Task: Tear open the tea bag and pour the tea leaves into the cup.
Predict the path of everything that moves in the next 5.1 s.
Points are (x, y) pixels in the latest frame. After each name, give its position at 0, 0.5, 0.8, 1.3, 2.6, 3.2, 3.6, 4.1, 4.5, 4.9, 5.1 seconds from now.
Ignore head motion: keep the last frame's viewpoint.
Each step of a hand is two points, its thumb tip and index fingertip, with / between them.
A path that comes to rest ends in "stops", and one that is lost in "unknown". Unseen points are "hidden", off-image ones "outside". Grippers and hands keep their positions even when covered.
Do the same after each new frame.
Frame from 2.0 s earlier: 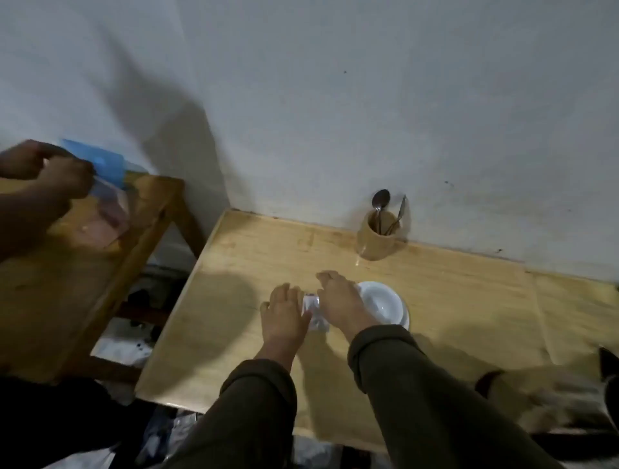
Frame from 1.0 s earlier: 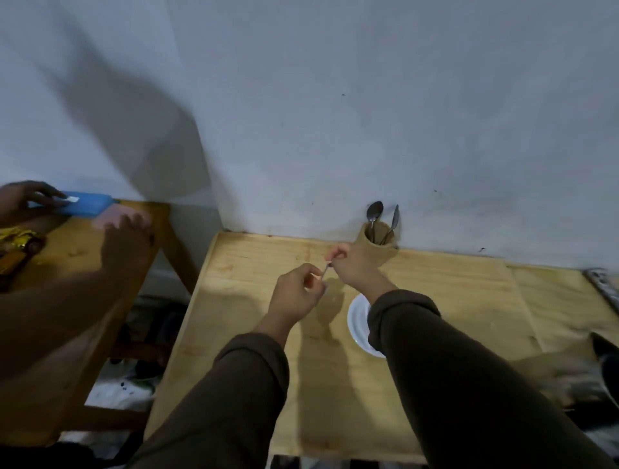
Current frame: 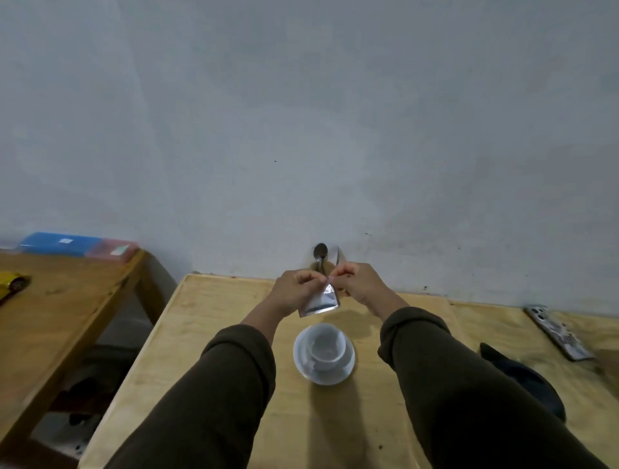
silver foil tea sachet: (320, 300) (333, 304) (329, 305) (325, 308) (329, 333) (331, 333) (329, 334) (327, 336) (303, 313) (272, 345) (269, 357)
left hand: (324, 279)/(327, 283) (328, 283)/(334, 287) (325, 287)/(332, 291) (319, 292)/(320, 301) (318, 304)/(310, 337) (326, 309)/(318, 337) (325, 308)/(318, 335) (319, 327)/(317, 334) (293, 319)/(298, 311) (256, 350)/(265, 343) (256, 359)/(261, 354)
right hand: (330, 282)/(331, 281) (333, 284)/(340, 285) (334, 295)/(336, 293) (340, 314)/(346, 315) (342, 341)/(347, 345) (339, 330)/(337, 338) (338, 334)/(345, 345) (336, 335)/(331, 338) (323, 315)/(323, 287) (282, 355)/(278, 348) (280, 361)/(279, 359)

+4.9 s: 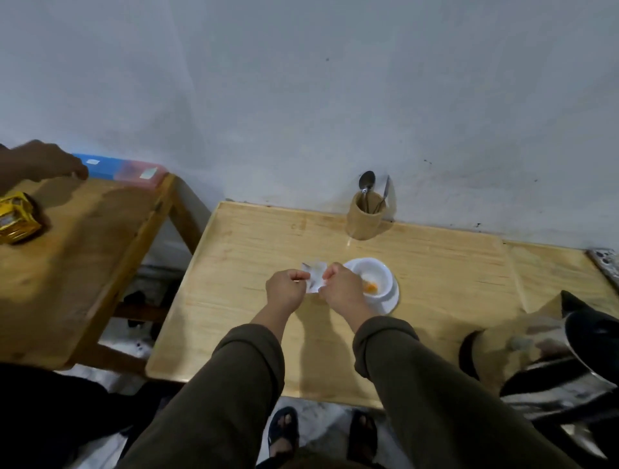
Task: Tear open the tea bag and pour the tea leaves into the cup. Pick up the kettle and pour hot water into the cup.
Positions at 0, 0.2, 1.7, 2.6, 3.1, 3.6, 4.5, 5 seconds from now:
steel kettle with black handle: (553, 367) (553, 367) (553, 367) (522, 338) (461, 330) (454, 332) (467, 339) (470, 341)
left hand: (300, 281)/(308, 275) (298, 289)/(303, 285) (409, 377)/(383, 347) (363, 307)/(357, 320) (361, 289)/(359, 302) (359, 290)/(352, 303) stops
right hand: (326, 288)/(323, 281) (324, 293)/(322, 291) outside (602, 379)/(602, 375) (515, 324)/(525, 326) (492, 305)/(497, 301) (504, 310)/(507, 306) (503, 307)/(511, 309)

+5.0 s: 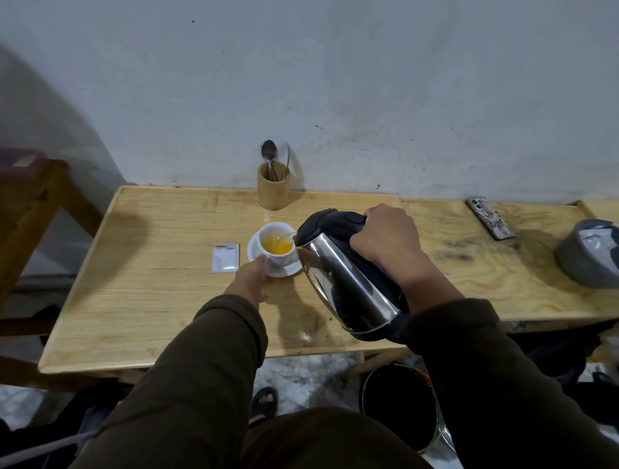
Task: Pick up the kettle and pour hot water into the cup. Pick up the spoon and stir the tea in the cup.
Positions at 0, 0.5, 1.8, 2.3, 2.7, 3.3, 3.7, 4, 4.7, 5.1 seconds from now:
steel kettle with black handle: (349, 273) (350, 271) (423, 274) (442, 291) (428, 290) (441, 272) stops
left hand: (265, 252)/(264, 266) (266, 253)/(266, 265) (316, 293)/(299, 300) (332, 318)/(303, 298) (332, 319)/(303, 298) (312, 307)/(303, 309) (268, 268)/(259, 284) (260, 254)/(254, 272) (265, 256)/(259, 268) (262, 259)/(257, 265)
right hand: (366, 237)/(369, 236) (365, 234)/(370, 234) (460, 282)/(463, 279) (476, 316)/(483, 313) (462, 317)/(466, 310) (439, 288)/(459, 269) (342, 246)/(342, 239) (293, 215)/(291, 215) (282, 163)/(291, 172) (291, 162)/(290, 163)

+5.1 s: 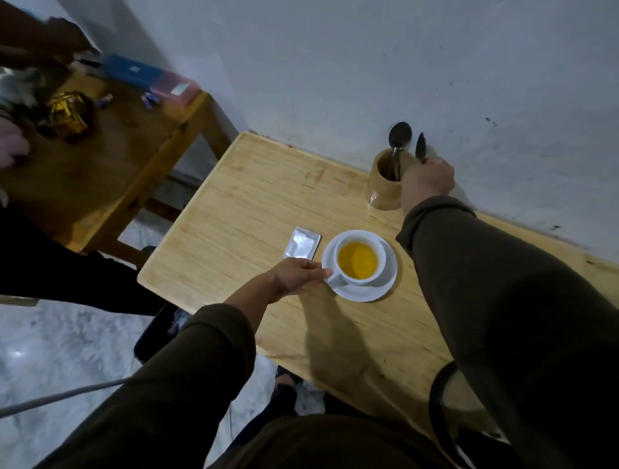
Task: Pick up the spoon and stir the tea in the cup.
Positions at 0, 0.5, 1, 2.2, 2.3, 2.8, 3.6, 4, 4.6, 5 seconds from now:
metal spoon: (420, 160) (437, 142) (376, 279) (359, 256) (360, 256) (357, 253) (368, 253) (365, 255) (370, 249) (366, 257)
right hand: (421, 162)/(420, 161) (446, 132)/(438, 132) (375, 291)/(379, 295) (365, 245)/(359, 246) (368, 244)/(361, 247) (366, 242)/(362, 243) (375, 238)/(366, 240) (373, 241)/(365, 244) (377, 239)/(367, 240) (372, 244)/(365, 247)

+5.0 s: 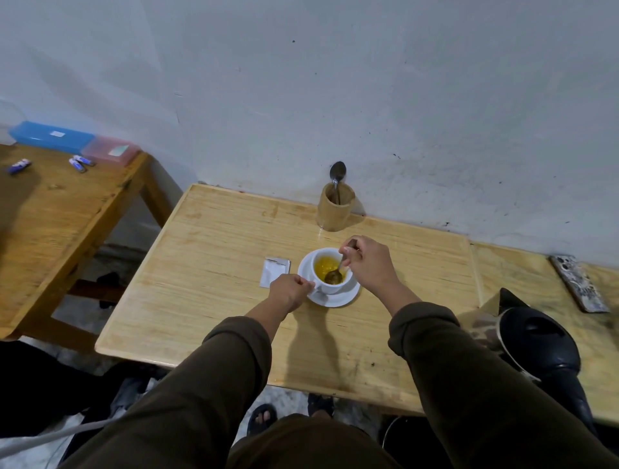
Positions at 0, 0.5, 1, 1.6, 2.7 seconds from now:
metal spoon: (342, 260) (341, 261) (336, 265) (352, 291) (376, 300)
right hand: (346, 248)/(341, 252) (347, 250)/(341, 254) (343, 256)/(337, 255) (354, 288)/(355, 299) (370, 326)/(372, 324)

